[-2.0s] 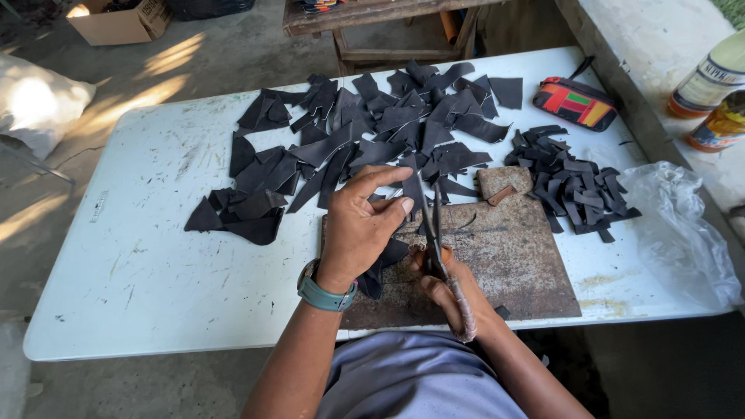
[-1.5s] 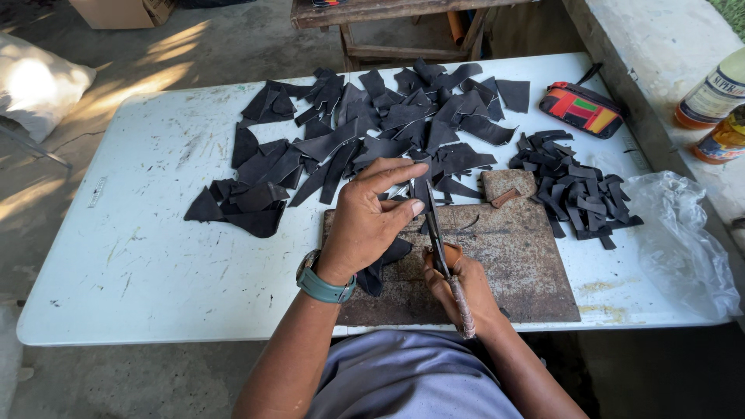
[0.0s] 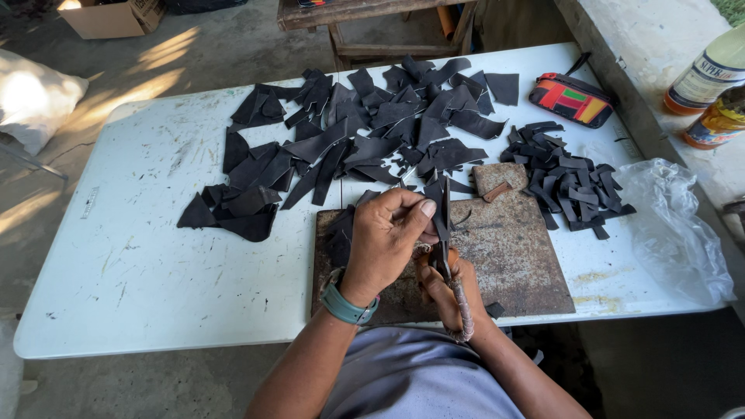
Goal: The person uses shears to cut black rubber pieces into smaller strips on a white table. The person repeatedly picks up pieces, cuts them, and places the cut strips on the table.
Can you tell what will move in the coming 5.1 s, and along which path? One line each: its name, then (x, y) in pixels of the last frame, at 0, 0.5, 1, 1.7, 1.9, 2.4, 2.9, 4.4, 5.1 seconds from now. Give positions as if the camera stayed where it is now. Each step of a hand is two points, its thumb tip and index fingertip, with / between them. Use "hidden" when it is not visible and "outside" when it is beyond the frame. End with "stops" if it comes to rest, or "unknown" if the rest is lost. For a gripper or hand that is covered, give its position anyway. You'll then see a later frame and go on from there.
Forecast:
large metal shears with wrapped handle: (446, 256) (443, 249) (447, 251) (443, 241) (444, 243) (451, 250) (464, 240) (547, 214) (507, 232)
left hand: (431, 205)/(433, 213) (430, 199)/(433, 203) (415, 206)/(420, 197) (433, 201)/(427, 197) (431, 203)/(427, 199) (426, 212)/(412, 198) (424, 210)/(412, 197) (397, 217)/(394, 214) (418, 159)/(403, 145)
right hand: (424, 270)/(427, 279) (418, 260)/(425, 283) (431, 272)/(431, 272) (425, 262)/(426, 247) (426, 260)/(425, 252) (435, 267)/(447, 275) (451, 262)/(453, 268) (530, 221)/(522, 239) (480, 255)/(485, 273)

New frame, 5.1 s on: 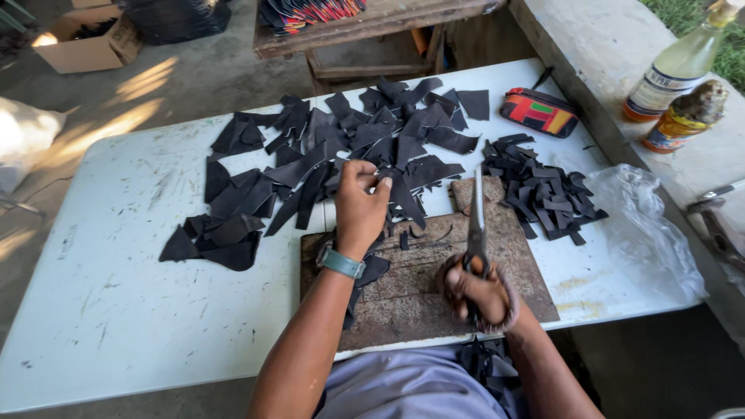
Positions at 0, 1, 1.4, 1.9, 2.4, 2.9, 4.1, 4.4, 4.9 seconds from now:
large metal shears with wrapped handle: (477, 247) (419, 266) (420, 271) (418, 269) (418, 261) (425, 265) (461, 223) (467, 220) (463, 211)
tapered black rubber piece: (399, 193) (382, 207) (393, 215) (397, 221) (398, 221) (398, 225) (401, 242) (400, 222) (396, 216)
left hand: (388, 180)/(372, 168) (369, 210)/(359, 200) (379, 218)/(376, 205) (398, 223)/(389, 218) (400, 224)/(388, 222) (399, 226)/(391, 218) (413, 244)/(406, 222) (390, 207)/(378, 208) (391, 209)/(383, 210)
right hand: (453, 271)/(460, 288) (403, 290)/(402, 297) (404, 296)/(405, 305) (405, 291)/(402, 278) (406, 283)/(405, 269) (416, 290)/(416, 287) (424, 248)/(427, 255) (422, 236)/(423, 240) (420, 232)/(421, 238)

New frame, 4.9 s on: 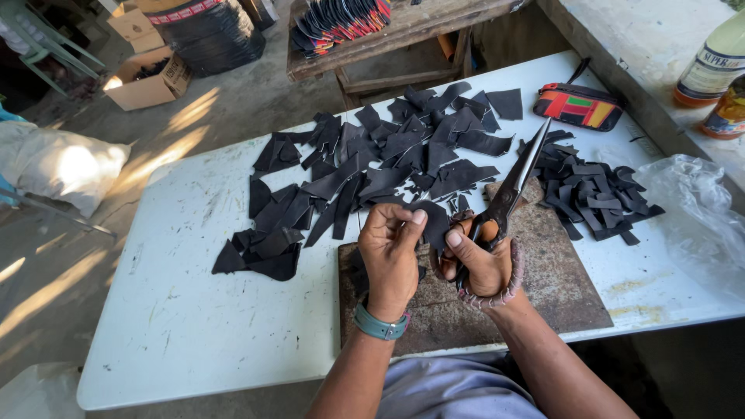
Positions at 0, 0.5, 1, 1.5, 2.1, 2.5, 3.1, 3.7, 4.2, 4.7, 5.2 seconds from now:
large metal shears with wrapped handle: (498, 211) (456, 253) (446, 267) (445, 266) (448, 263) (452, 267) (455, 256) (456, 260) (450, 265) (451, 257) (459, 261)
tapered black rubber piece: (428, 219) (416, 200) (416, 203) (417, 205) (419, 203) (427, 213) (431, 218) (424, 210) (426, 215) (425, 219) (425, 221)
left hand: (423, 213)/(415, 214) (411, 208)/(403, 177) (414, 212)/(408, 182) (414, 214)/(409, 184) (417, 214)/(410, 181) (429, 223)/(424, 188) (428, 228)/(426, 195) (419, 218)/(415, 203) (424, 215)/(417, 208) (433, 219)/(424, 211) (435, 225)/(429, 216)
right hand: (454, 234)/(455, 240) (440, 287)/(440, 285) (434, 295)/(433, 279) (428, 291)/(433, 279) (432, 283)/(438, 290) (434, 282)/(439, 285) (436, 276)/(445, 291) (440, 284)/(436, 285) (438, 286)/(434, 283) (437, 284)/(432, 269) (451, 289)/(454, 293)

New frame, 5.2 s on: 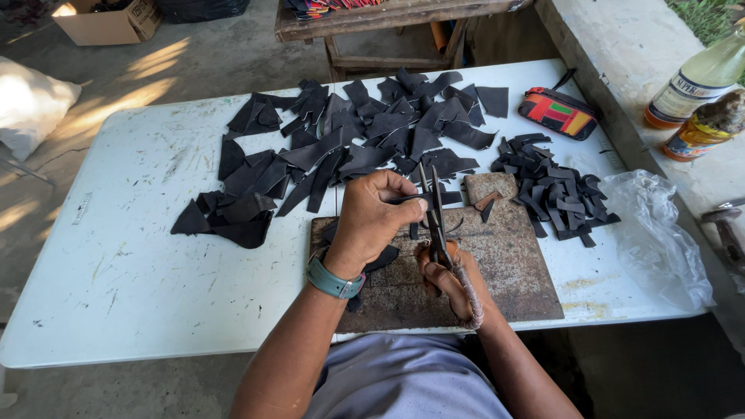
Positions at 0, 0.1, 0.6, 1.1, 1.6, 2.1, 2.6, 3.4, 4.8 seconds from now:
large metal shears with wrapped handle: (439, 242) (439, 243) (470, 213) (483, 204) (436, 258) (431, 246) (430, 248) stops
tapered black rubber piece: (412, 199) (412, 198) (406, 213) (431, 211) (412, 178) (412, 185) (410, 187) (412, 193) (421, 209)
left hand: (422, 204)/(417, 194) (421, 204)/(417, 194) (413, 223)/(418, 207) (428, 222)/(429, 205) (406, 201)/(410, 165) (406, 205)/(411, 165) (407, 201)/(410, 166) (407, 185)/(405, 189) (416, 207)/(419, 210)
right hand: (428, 268)/(430, 272) (430, 268)/(431, 274) (437, 237)/(439, 246) (444, 217)/(444, 217) (423, 282)/(423, 275) (418, 271)/(420, 270) (417, 273)/(423, 273) (415, 279)/(423, 284) (405, 264)/(413, 283)

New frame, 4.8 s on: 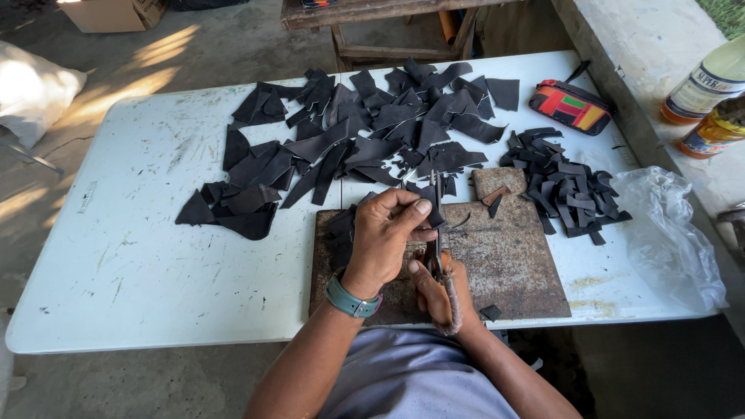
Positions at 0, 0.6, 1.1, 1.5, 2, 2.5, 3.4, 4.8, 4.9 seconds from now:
large metal shears with wrapped handle: (439, 251) (574, 221) (615, 223) (599, 232) (593, 224) (554, 232) (473, 277) (436, 237) (436, 237)
tapered black rubber piece: (431, 206) (468, 219) hidden hidden hidden hidden hidden hidden hidden
wide black rubber piece: hidden hidden hidden hidden hidden hidden (379, 162) (393, 206) (393, 207)
left hand: (425, 204)/(428, 207) (463, 219)/(461, 218) (497, 210)/(487, 197) (480, 274)/(481, 259) (524, 375)/(542, 322) (367, 202)/(354, 189) (380, 170)/(376, 157) (426, 200)/(419, 207) (427, 200)/(419, 208)
right hand: (412, 261)/(419, 280) (537, 228)/(531, 250) (579, 232)/(566, 239) (569, 234)/(562, 248) (559, 230)/(552, 241) (520, 243)/(519, 258) (456, 308)/(456, 308) (419, 262)/(415, 241) (419, 262)/(415, 239)

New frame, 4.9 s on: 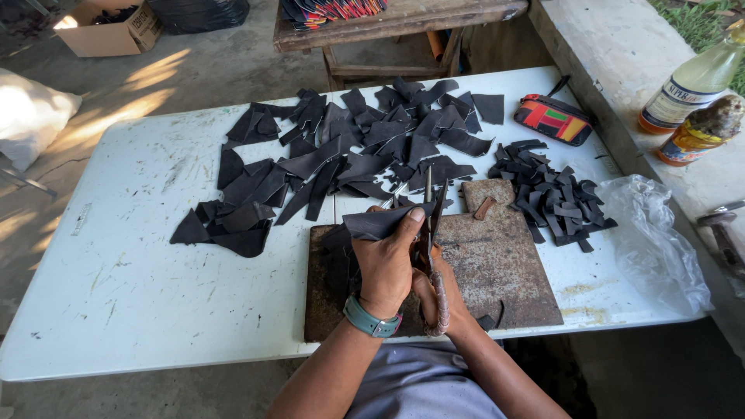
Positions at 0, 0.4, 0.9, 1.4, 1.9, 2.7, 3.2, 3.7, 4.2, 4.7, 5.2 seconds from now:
large metal shears with wrapped handle: (428, 249) (428, 252) (449, 259) (450, 256) (447, 256) (438, 252) (443, 255) (453, 256) (448, 252) (453, 253) (455, 270)
wide black rubber piece: (384, 221) (378, 218) (380, 194) (427, 197) (429, 195) (436, 208) (437, 209) (440, 213) (434, 205) (437, 204) (437, 216)
left hand: (417, 214)/(410, 221) (415, 216)/(408, 207) (412, 221)/(401, 211) (414, 214)/(409, 207) (419, 204)/(412, 199) (426, 216)/(412, 218) (424, 218)/(411, 214) (428, 215)/(418, 206) (425, 217)/(425, 207) (429, 210)/(427, 200) (432, 227)/(422, 190)
right hand: (412, 274)/(408, 252) (416, 276)/(413, 276) (431, 278)/(433, 285) (434, 277)/(426, 278) (431, 276)/(425, 273) (423, 278)/(421, 259) (429, 279)/(427, 273) (444, 283)/(448, 285) (435, 280)/(434, 277) (439, 285)/(441, 289) (452, 305)/(436, 296)

